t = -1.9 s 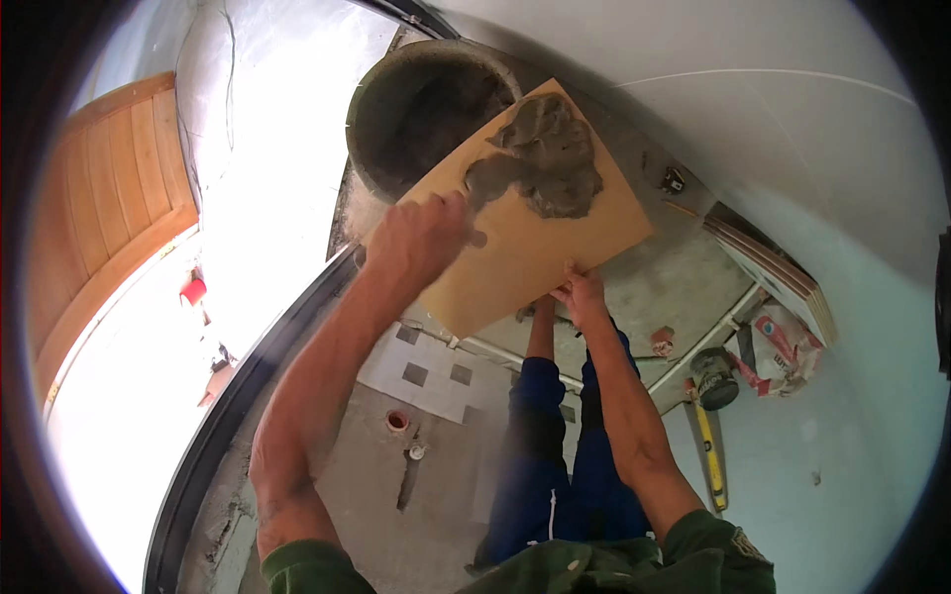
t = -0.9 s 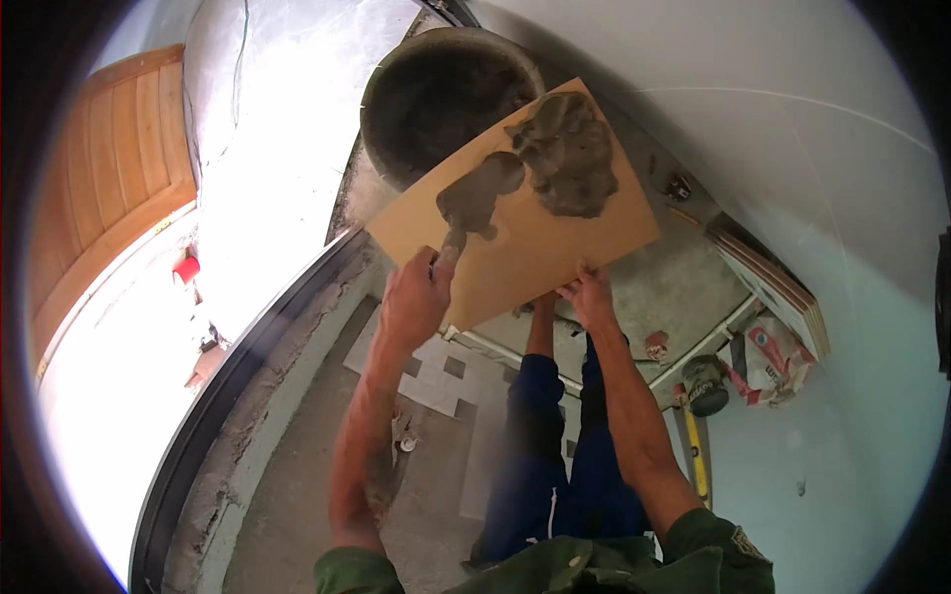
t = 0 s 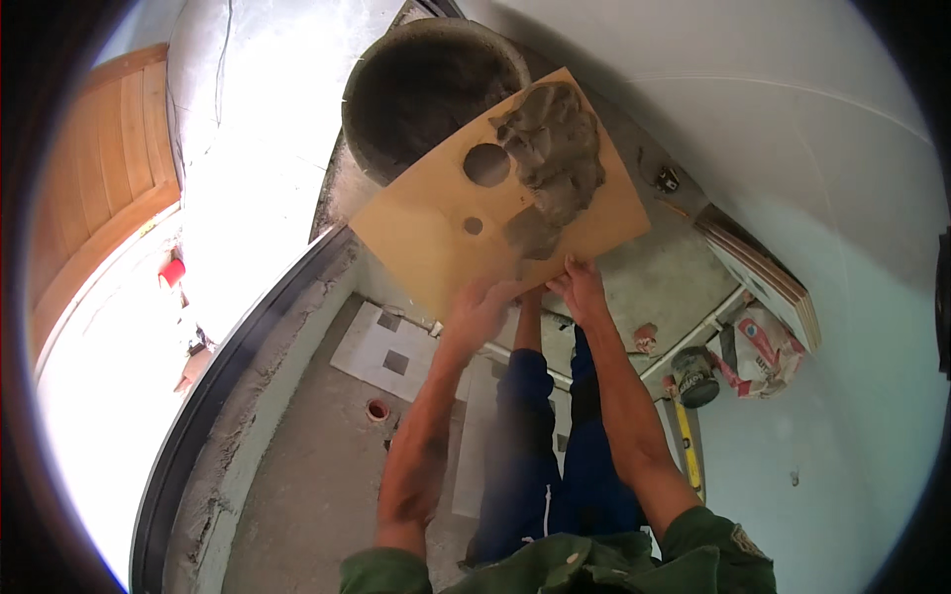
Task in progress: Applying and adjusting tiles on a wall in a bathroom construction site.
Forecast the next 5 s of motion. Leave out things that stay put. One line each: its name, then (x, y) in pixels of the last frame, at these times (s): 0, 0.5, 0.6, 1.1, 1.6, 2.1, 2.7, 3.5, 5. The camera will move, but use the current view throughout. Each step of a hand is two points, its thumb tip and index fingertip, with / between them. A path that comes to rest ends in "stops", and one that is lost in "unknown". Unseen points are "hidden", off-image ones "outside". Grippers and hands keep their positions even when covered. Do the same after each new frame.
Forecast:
blue-handled trowel: (516, 263) (408, 204) (407, 205) (395, 260) (468, 247) (488, 212) (429, 246) (438, 184) (427, 207)
left hand: (510, 291)/(503, 300) (413, 228)/(392, 224) (411, 230)/(389, 226) (408, 286)/(393, 290) (454, 252)/(490, 250) (473, 216)/(510, 221) (431, 273)/(421, 278) (434, 225)/(421, 217) (433, 228)/(416, 238)

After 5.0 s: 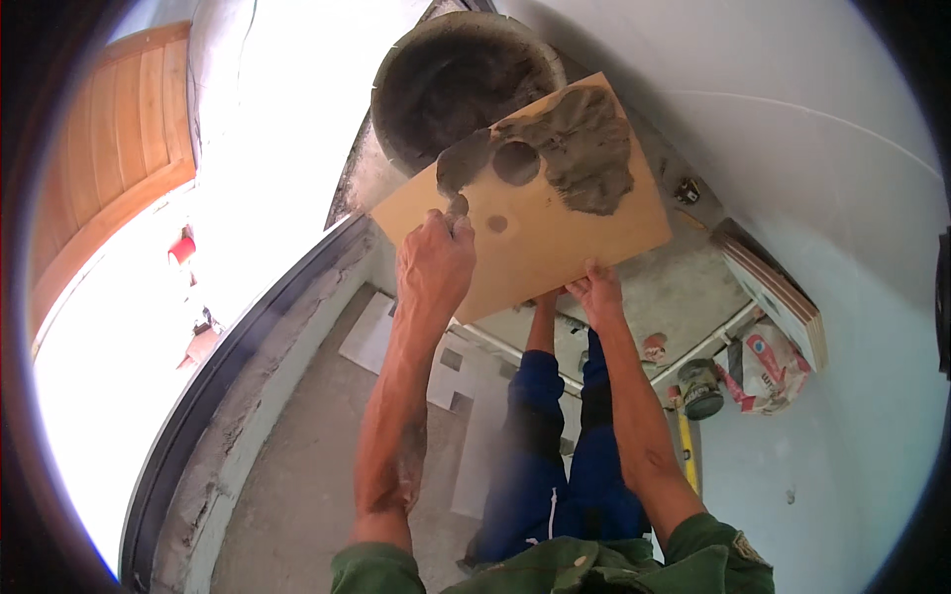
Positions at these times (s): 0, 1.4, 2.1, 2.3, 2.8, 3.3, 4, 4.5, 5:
tan-backed tile with two round holes: (528, 198) (526, 196) (526, 198) (524, 198) (528, 200) (529, 201) (533, 211) (531, 219) (530, 206)
blue-handled trowel: (456, 200) (602, 265) (604, 277) (553, 261) (532, 268) (519, 285) (420, 108) (503, 107) (451, 103)
left hand: (461, 223)/(442, 231) (590, 248)/(590, 269) (591, 286)/(586, 296) (540, 272)/(557, 291) (537, 278)/(521, 275) (517, 296)/(513, 294) (418, 131)/(417, 137) (507, 109)/(497, 116) (433, 142)/(439, 118)
right hand: (590, 259)/(592, 251) (582, 273)/(580, 262) (579, 274)/(580, 255) (587, 268)/(585, 256) (590, 268)/(588, 259) (598, 263)/(593, 255) (606, 273)/(603, 267) (604, 285)/(604, 278) (601, 276)/(606, 260)

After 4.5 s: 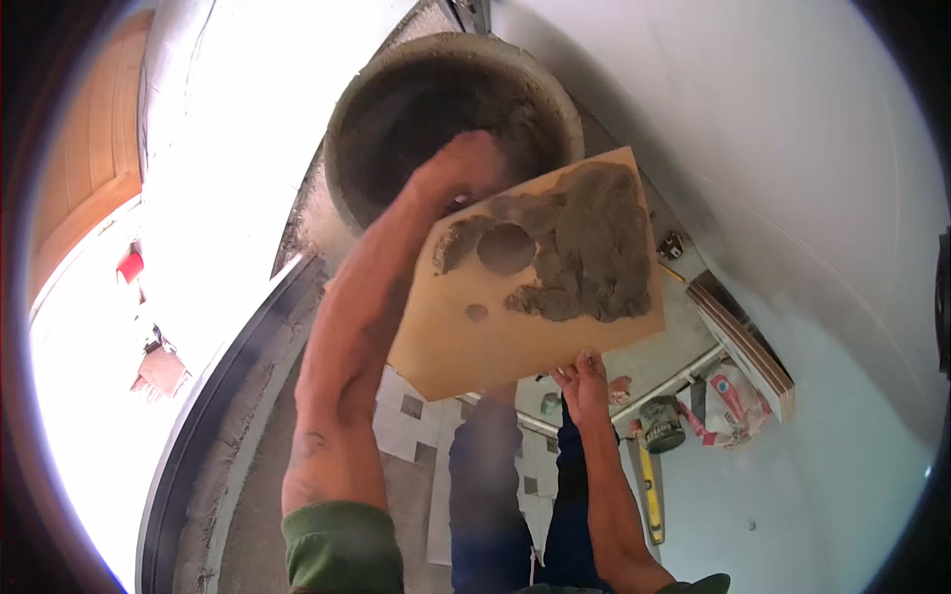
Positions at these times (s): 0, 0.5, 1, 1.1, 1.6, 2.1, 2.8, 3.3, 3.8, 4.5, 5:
blue-handled trowel: (490, 160) (432, 166) (537, 367) (528, 389) (508, 391) (457, 396) (507, 426) (533, 388) (440, 383) (420, 362) (464, 396)
left hand: (495, 164)/(482, 169) (406, 218)/(415, 187) (547, 406)/(535, 383) (541, 419)/(527, 403) (528, 408)/(501, 406) (464, 417)/(445, 417) (497, 441)/(513, 455) (535, 402)/(542, 416) (451, 408)/(436, 402) (411, 360)/(431, 382) (447, 392)/(469, 410)
right hand: (582, 357)/(581, 347) (583, 355)/(587, 335) (624, 341)/(589, 325) (630, 339)/(591, 322) (629, 333)/(593, 316) stops

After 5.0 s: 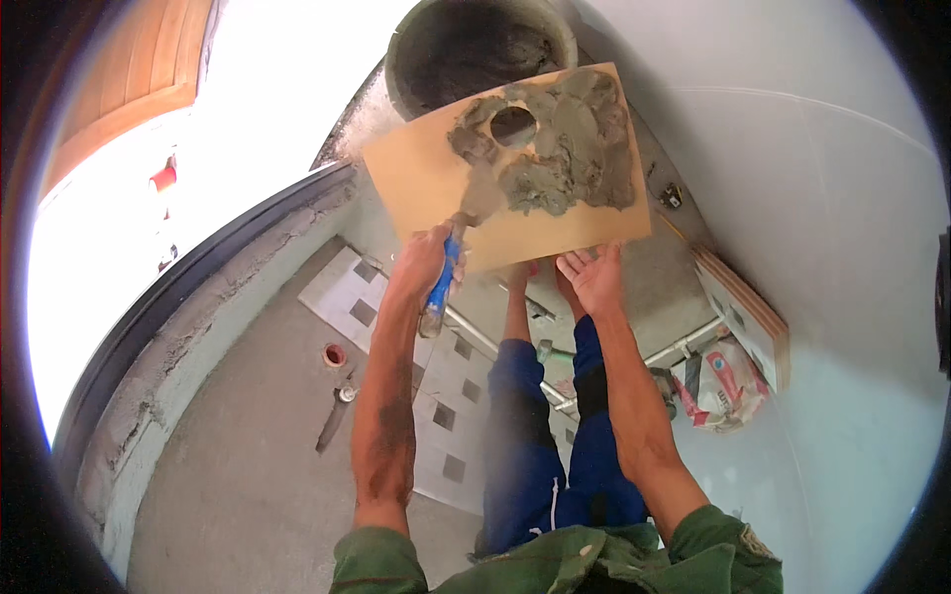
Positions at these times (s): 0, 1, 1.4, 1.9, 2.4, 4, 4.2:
blue-handled trowel: (459, 227) (512, 248) (512, 245) (554, 269) (606, 286) (524, 280) (564, 249)
left hand: (445, 219)/(461, 245) (497, 247)/(513, 273) (511, 244)/(516, 265) (538, 274)/(541, 294) (594, 279)/(592, 302) (541, 293)/(526, 290) (574, 257)/(557, 252)
right hand: (621, 238)/(589, 233) (620, 238)/(587, 235) (625, 246)/(582, 236) (622, 253)/(581, 235) (597, 255)/(577, 252) (616, 254)/(580, 239) (617, 258)/(575, 239)

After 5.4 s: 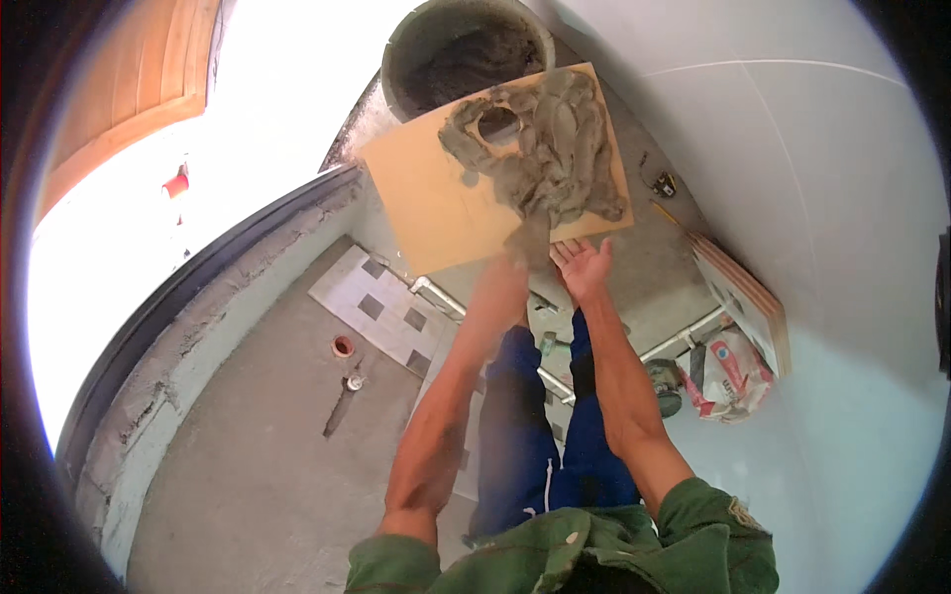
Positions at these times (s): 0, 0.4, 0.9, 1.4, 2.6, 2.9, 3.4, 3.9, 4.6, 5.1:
blue-handled trowel: (520, 263) (560, 266) (479, 270) (472, 250) (443, 270) (420, 249) (411, 191) (446, 223) (452, 252) (448, 289)
left hand: (521, 280)/(517, 278) (557, 273)/(552, 273) (491, 290)/(483, 289) (474, 264)/(461, 263) (444, 294)/(434, 288) (421, 266)/(408, 267) (413, 190)/(398, 211) (439, 220)/(443, 221) (458, 260)/(451, 264) (454, 297)/(454, 301)

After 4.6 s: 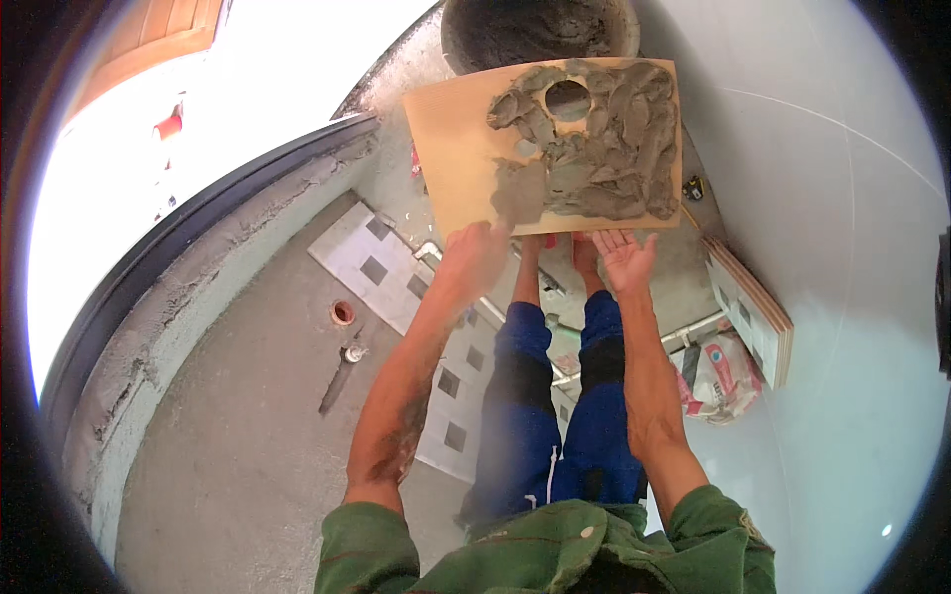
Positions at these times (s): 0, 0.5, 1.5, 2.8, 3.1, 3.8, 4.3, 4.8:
tan-backed tile with two round holes: (551, 146) (551, 146) (552, 145) (552, 171) (552, 165) (558, 157) stops
blue-handled trowel: (502, 226) (483, 264) (482, 202) (583, 26) (553, 34) (521, 22) (554, 52) (522, 31)
left hand: (510, 236)/(496, 238) (491, 274)/(487, 278) (488, 212)/(477, 228) (566, 33)/(560, 31) (553, 34)/(540, 46) (519, 28)/(500, 31) (556, 52)/(542, 62) (510, 43)/(504, 45)
right hand: (657, 231)/(617, 221) (656, 232)/(614, 223) (656, 229)/(613, 220) (628, 251)/(611, 245) (643, 251)/(616, 238) (645, 243)/(618, 228) (628, 248)/(608, 239) (647, 244)/(621, 229)

